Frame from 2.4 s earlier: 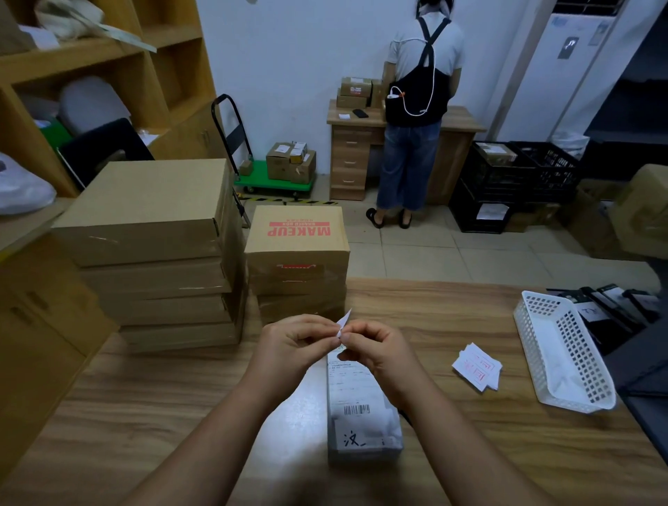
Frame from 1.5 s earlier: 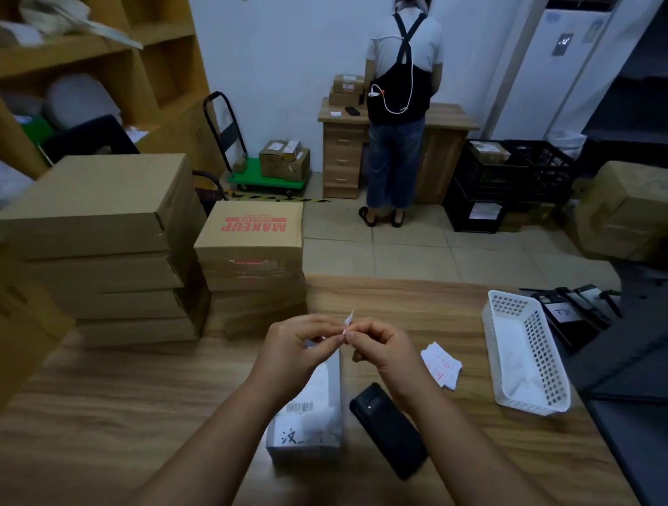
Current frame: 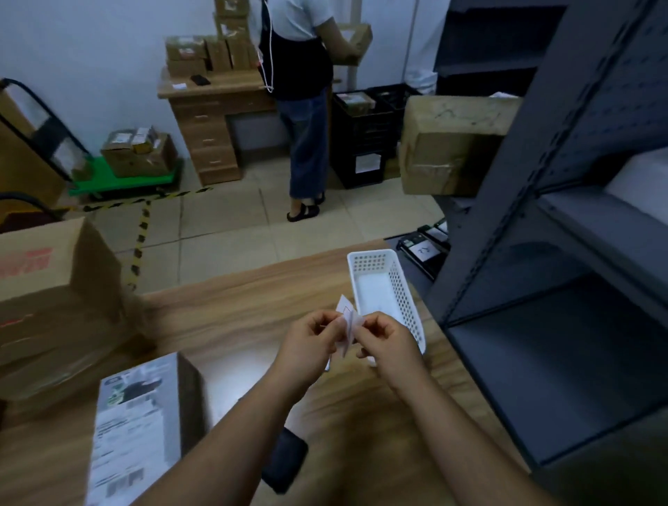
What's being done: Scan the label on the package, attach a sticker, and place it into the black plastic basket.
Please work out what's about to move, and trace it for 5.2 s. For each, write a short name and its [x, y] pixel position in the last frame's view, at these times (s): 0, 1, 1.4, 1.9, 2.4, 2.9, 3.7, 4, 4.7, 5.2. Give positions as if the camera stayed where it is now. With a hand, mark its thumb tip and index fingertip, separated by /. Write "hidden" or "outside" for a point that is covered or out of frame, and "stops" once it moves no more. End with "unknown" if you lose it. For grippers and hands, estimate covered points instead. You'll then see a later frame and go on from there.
gray plastic-wrapped package: [141, 433] [141, 433] [141, 433] [141, 433] [141, 433] [141, 433] [141, 433] [141, 433] [141, 438] [102, 442]
white sticker with red stamp: [344, 321] [235, 332] [135, 412] [113, 482] [148, 474] [155, 490] [155, 486] [153, 489] [160, 486] [134, 500]
left hand: [344, 318]/[351, 328] [223, 331]/[231, 325] [100, 441]/[87, 423] [80, 489]/[83, 502] outside/[99, 477] outside/[103, 466] [124, 492]/[105, 478] [124, 471]/[99, 475] outside/[92, 459] outside/[32, 485]
right hand: [353, 327]/[353, 334] [269, 325]/[265, 341] [145, 404]/[138, 407] [129, 469]/[136, 464] [164, 454]/[166, 463] [168, 469]/[175, 477] [166, 474]/[200, 439] [171, 459]/[186, 464] [195, 490]/[193, 435] outside/[143, 460]

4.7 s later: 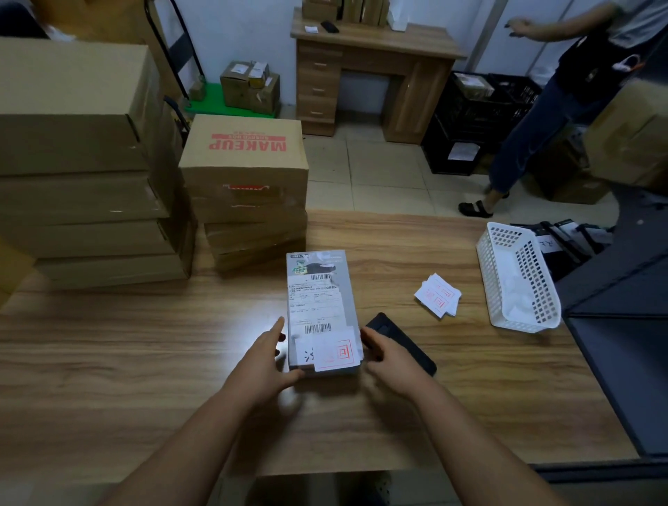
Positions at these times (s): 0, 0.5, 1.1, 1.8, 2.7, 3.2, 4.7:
gray plastic-wrapped package: [323, 311] [331, 296] outside hidden hidden hidden hidden
white sticker with red stamp: [336, 351] [352, 343] outside hidden hidden hidden hidden
left hand: [307, 372]/[287, 313] [325, 366]/[294, 306] unknown
right hand: [362, 363]/[358, 324] [355, 361]/[355, 320] outside unknown

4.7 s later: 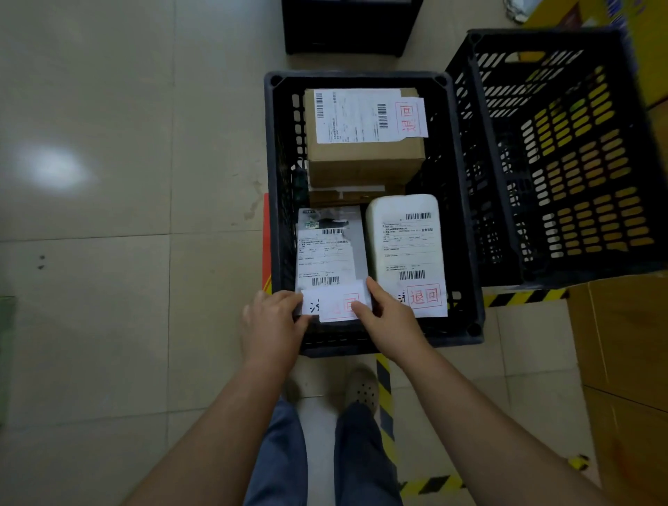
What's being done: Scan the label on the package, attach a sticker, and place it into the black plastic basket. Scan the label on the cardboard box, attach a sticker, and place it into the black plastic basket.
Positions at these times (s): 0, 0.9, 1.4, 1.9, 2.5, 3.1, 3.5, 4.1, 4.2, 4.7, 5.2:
gray plastic-wrapped package: [332, 262] [322, 266] [322, 266] [327, 286] [327, 286] hidden hidden hidden hidden hidden hidden
white sticker with red stamp: [341, 304] [326, 319] [327, 318] [332, 353] [332, 353] hidden hidden hidden hidden hidden hidden
left hand: [304, 318]/[299, 307] [298, 307]/[292, 290] [296, 312]/[287, 287] [313, 324]/[302, 274] unknown
right hand: [354, 300]/[369, 275] [330, 322]/[345, 280] [343, 317]/[347, 273] [372, 316]/[388, 267] unknown

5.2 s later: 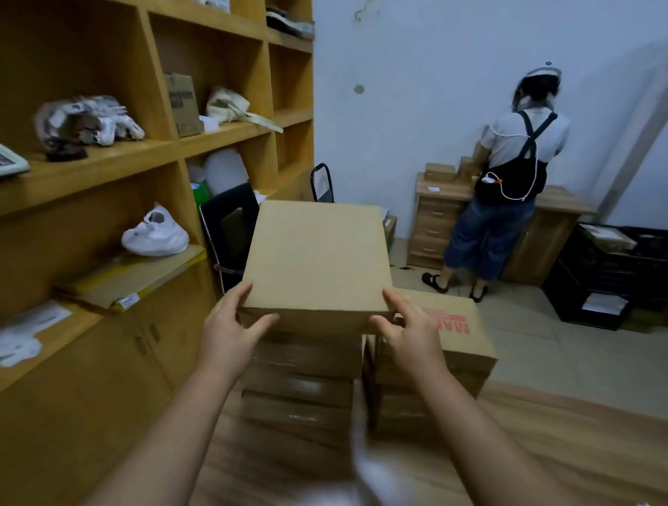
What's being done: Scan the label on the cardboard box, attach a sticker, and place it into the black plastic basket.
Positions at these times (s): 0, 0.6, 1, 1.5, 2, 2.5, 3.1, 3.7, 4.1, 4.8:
flat brown cardboard box with shipping label: [317, 266] [500, 410] outside outside outside outside stops
left hand: [275, 316]/[248, 277] outside/[434, 460] outside outside outside outside outside outside outside outside
right hand: [374, 318]/[385, 285] outside/[624, 471] outside outside outside outside outside outside outside outside

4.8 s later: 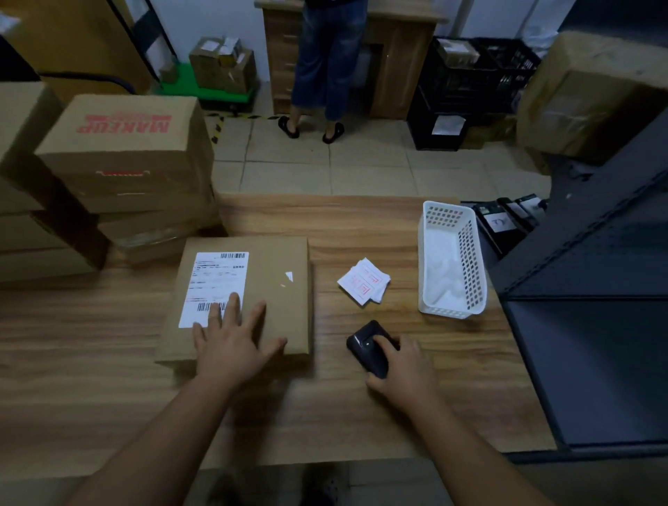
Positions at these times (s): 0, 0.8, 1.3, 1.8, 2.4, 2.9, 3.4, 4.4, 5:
white sticker with red stamp: [362, 283] [362, 283] [355, 292] [243, 284] [166, 244] [159, 214] [174, 207] [196, 195] [176, 232]
left hand: [284, 335]/[262, 298] [293, 335]/[269, 297] [288, 332]/[267, 294] [223, 267]/[224, 275] [161, 236]/[146, 207] [151, 203]/[134, 185] [164, 197]/[143, 181] [197, 212]/[205, 197] [188, 222]/[198, 208]
right hand: [367, 374]/[376, 334] [358, 300]/[365, 290] [368, 286]/[365, 291] [258, 268]/[250, 259] [207, 239]/[204, 232] [201, 251]/[194, 223] [222, 241]/[220, 235] [207, 209]/[209, 215] [203, 222]/[200, 229]

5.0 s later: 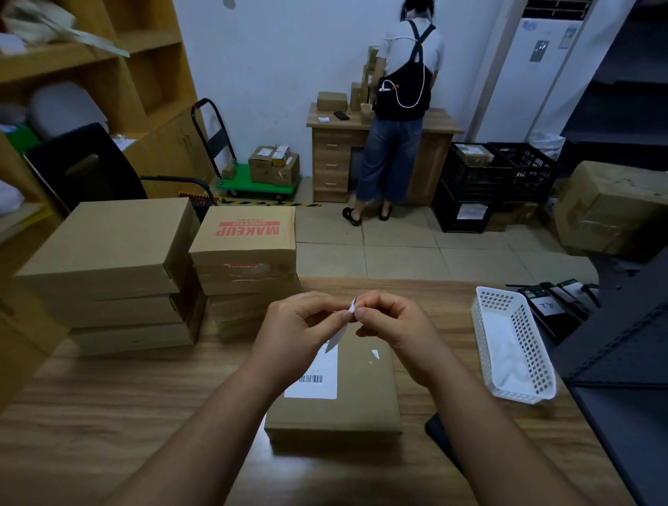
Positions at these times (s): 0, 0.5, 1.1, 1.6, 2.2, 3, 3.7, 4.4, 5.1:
white sticker with red stamp: [344, 321] [377, 309] [502, 330] [469, 321] [409, 330] [364, 373] [359, 377] [356, 380] [364, 381]
translucent sticker backing paper: hidden hidden [503, 337] [516, 361] [509, 364] stops
left hand: [346, 313]/[356, 303] [376, 318]/[382, 313] [492, 324]/[497, 333] [454, 316]/[461, 322] [408, 340]/[402, 340] [342, 367]/[330, 354] [324, 387]/[324, 375] [328, 415]/[319, 400] [303, 468]/[270, 418]
right hand: [355, 313]/[352, 318] [377, 319]/[380, 328] [512, 333]/[503, 337] [545, 360]/[538, 375] [409, 328]/[405, 337] [376, 365]/[378, 374] [377, 364]/[389, 355] [357, 410]/[348, 401] [395, 446]/[398, 395]

